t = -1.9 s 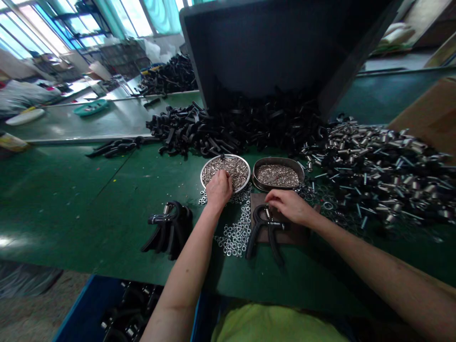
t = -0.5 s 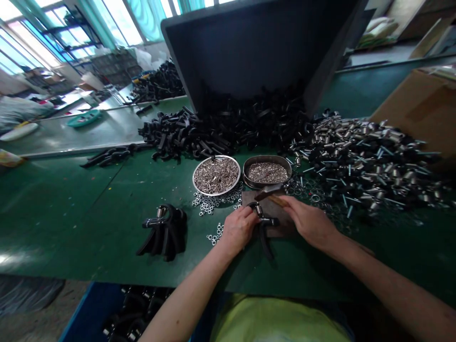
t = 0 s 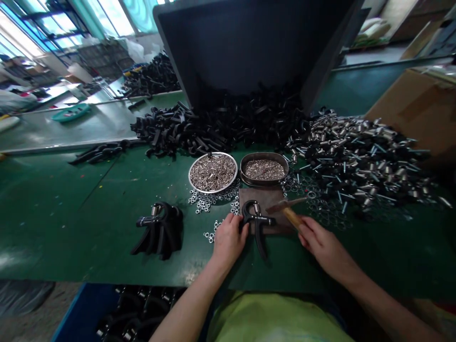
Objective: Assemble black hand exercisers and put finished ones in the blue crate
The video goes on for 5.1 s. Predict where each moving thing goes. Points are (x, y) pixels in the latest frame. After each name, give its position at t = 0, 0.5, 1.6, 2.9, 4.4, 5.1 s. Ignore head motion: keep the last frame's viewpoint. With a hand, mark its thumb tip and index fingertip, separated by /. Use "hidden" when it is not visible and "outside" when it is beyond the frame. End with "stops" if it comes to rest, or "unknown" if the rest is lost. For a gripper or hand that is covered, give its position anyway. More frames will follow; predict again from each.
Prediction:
black hand exerciser: (254, 224) (254, 217) (263, 219) (263, 220) (266, 219) (261, 219)
wooden-handled hammer: (311, 233) (343, 245) (336, 233) (336, 233) (313, 217) (304, 232)
left hand: (246, 224)/(244, 220) (248, 222)/(251, 211) (266, 173)/(266, 172) (256, 209)/(255, 209) (260, 215)/(254, 208) (257, 225)/(252, 223)
right hand: (299, 225)/(291, 224) (313, 232)/(309, 218) (274, 169)/(271, 169) (263, 198)/(263, 198) (300, 210)/(289, 202) (297, 225)/(284, 213)

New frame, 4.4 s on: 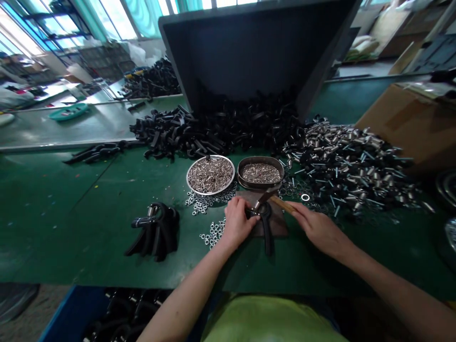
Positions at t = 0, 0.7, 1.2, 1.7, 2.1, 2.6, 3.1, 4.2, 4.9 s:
black hand exerciser: (261, 221) (257, 222) (216, 211) (155, 222) (150, 221) stops
wooden-handled hammer: (306, 219) (298, 234) (312, 233) (323, 232) (324, 228) (340, 241) stops
black exerciser handle: hidden hidden hidden hidden hidden hidden hidden (222, 201) (239, 224)
left hand: (256, 217)/(250, 209) (253, 226)/(247, 224) (205, 218)/(202, 218) (148, 212)/(140, 215) (253, 162)/(252, 161) (275, 151)/(269, 151) (258, 150)/(260, 145) (226, 202)/(225, 201) (264, 229)/(261, 224)
right hand: (294, 212)/(284, 205) (291, 227)/(279, 214) unknown

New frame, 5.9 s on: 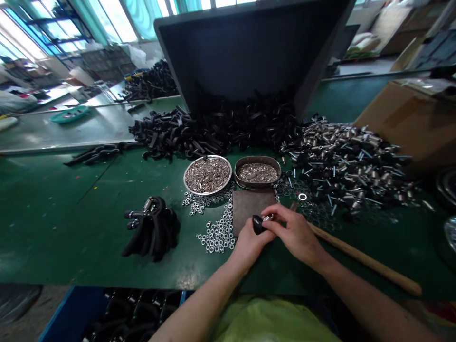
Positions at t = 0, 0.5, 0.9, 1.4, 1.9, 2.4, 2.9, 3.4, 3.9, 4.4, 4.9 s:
black exerciser handle: (257, 226) (262, 233) (256, 230) (259, 229) (244, 232) (250, 235) (243, 229) (242, 226) (242, 220) (248, 223) (249, 223)
silver metal spring: (269, 219) (270, 218) (256, 206) (263, 212) (244, 206) (241, 206) (236, 205) (234, 203) (241, 205) (247, 207) (253, 209)
adjustment screw with black knob: hidden hidden hidden hidden (295, 162) (257, 216) (248, 217) (248, 217) (247, 219) (252, 222) (253, 222)
left hand: (276, 229)/(268, 226) (276, 235)/(272, 241) (259, 208)/(267, 224) (268, 218)/(267, 231) (241, 206)/(252, 220) (245, 209)/(249, 216) (242, 210)/(243, 216) (241, 209)/(241, 211) (254, 229)/(239, 215) (258, 233)/(245, 215) (258, 234)/(246, 215)
right hand: (265, 220)/(262, 215) (284, 193)/(282, 196) (275, 199)/(274, 202) (276, 193)/(271, 196) (294, 169)/(293, 162) (260, 219)/(254, 215) (255, 212)/(247, 208) (250, 218)/(248, 211) (230, 189)/(229, 191) (214, 180)/(215, 181) (216, 176)/(216, 177)

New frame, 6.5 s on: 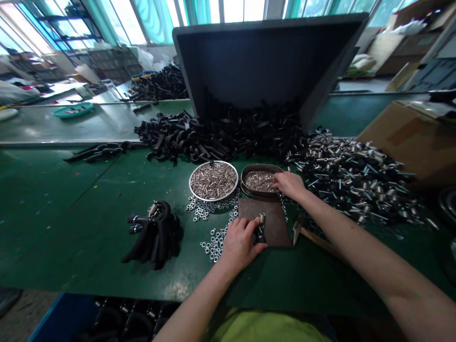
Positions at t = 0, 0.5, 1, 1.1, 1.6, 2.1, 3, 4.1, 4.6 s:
wooden-handled hammer: (335, 251) (335, 251) (335, 251) (335, 251) (335, 251) (347, 257) (318, 255) (353, 244) (353, 244)
black exerciser handle: (256, 234) (251, 239) (254, 239) (255, 239) (256, 228) (258, 234) (260, 234) (263, 207) (267, 219)
silver metal spring: (262, 219) (252, 211) (258, 211) (260, 210) (265, 215) (269, 221) hidden hidden hidden
adjustment screw with black knob: (261, 235) (248, 219) (251, 219) (253, 219) (259, 227) (265, 235) (265, 236) hidden hidden
left hand: (265, 246)/(260, 220) (242, 214)/(250, 219) (246, 215)/(256, 220) (247, 213)/(258, 219) (271, 238)/(263, 216) (268, 247)/(258, 226) (268, 247)/(259, 226) (261, 204)/(257, 191) (194, 143)/(188, 137)
right hand: (273, 185)/(275, 185) (268, 212)/(270, 212) (263, 220)/(266, 223) (264, 220)/(267, 223) (267, 220)/(265, 220) (322, 248)/(328, 244) (304, 241)/(293, 236) (268, 206)/(263, 199) unknown

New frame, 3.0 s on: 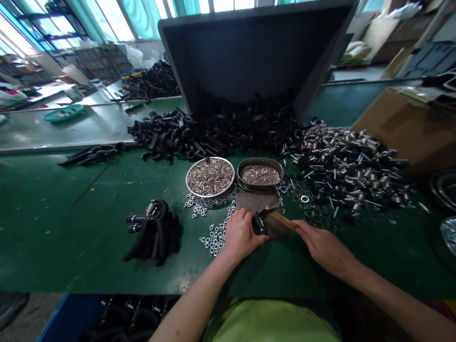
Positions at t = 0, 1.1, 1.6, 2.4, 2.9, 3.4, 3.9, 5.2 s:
wooden-handled hammer: (310, 239) (343, 227) stops
black exerciser handle: (257, 225) (259, 199) (264, 210) (271, 227) (280, 238) (281, 252) (276, 253) (260, 238)
silver metal spring: hidden hidden hidden hidden (279, 209) (276, 209) (269, 212) hidden
adjustment screw with black knob: (262, 226) hidden hidden (275, 211) (285, 222) (295, 228) (285, 229) hidden
black hooked exerciser handle: hidden hidden hidden (200, 170) (255, 276) (250, 223) (253, 223) (247, 214)
left hand: (265, 236)/(256, 218) (257, 196)/(253, 183) (188, 139)/(182, 133) (209, 178)/(208, 166) (259, 250)/(268, 263) (278, 236)/(257, 211) (280, 238)/(258, 210) (259, 222)/(251, 201)
right hand: (300, 229)/(289, 224) (264, 197)/(260, 191) unknown

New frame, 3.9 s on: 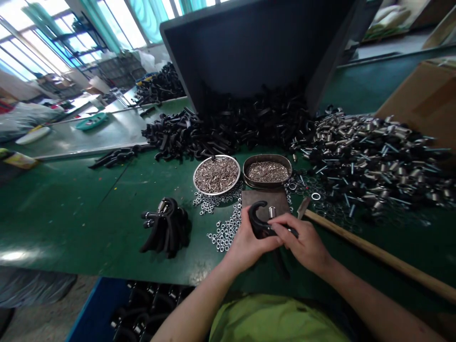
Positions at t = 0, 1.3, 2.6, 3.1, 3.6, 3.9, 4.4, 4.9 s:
wooden-handled hammer: (358, 242) (358, 242) (358, 242) (358, 242) (352, 230) (309, 216) (309, 236) (357, 238)
black exerciser handle: (279, 255) (266, 238) (266, 236) (266, 238) (265, 236) (265, 237) (264, 237) (241, 216)
silver metal spring: (272, 212) hidden (259, 210) (259, 209) (259, 209) (258, 209) (260, 208) (263, 207)
adjustment screw with black knob: (289, 230) hidden (268, 220) (269, 220) (270, 220) (270, 220) (260, 209) (251, 199)
black hooked exerciser handle: (256, 223) (252, 214) (246, 228) (245, 230) (250, 223) (250, 223) (249, 222) (255, 231)
left hand: (283, 239)/(262, 209) (264, 222)/(255, 200) (221, 177)/(221, 179) (250, 213)/(248, 215) (257, 217)/(254, 218) (259, 218)/(255, 220) (253, 227)/(251, 216) (256, 223)/(258, 217)
right hand: (274, 226)/(268, 224) (257, 211)/(265, 216) (259, 197)/(256, 199) (253, 203)/(250, 202) (327, 225)/(333, 223) (293, 209)/(286, 202) (286, 229)/(278, 220) (317, 213)/(313, 207)

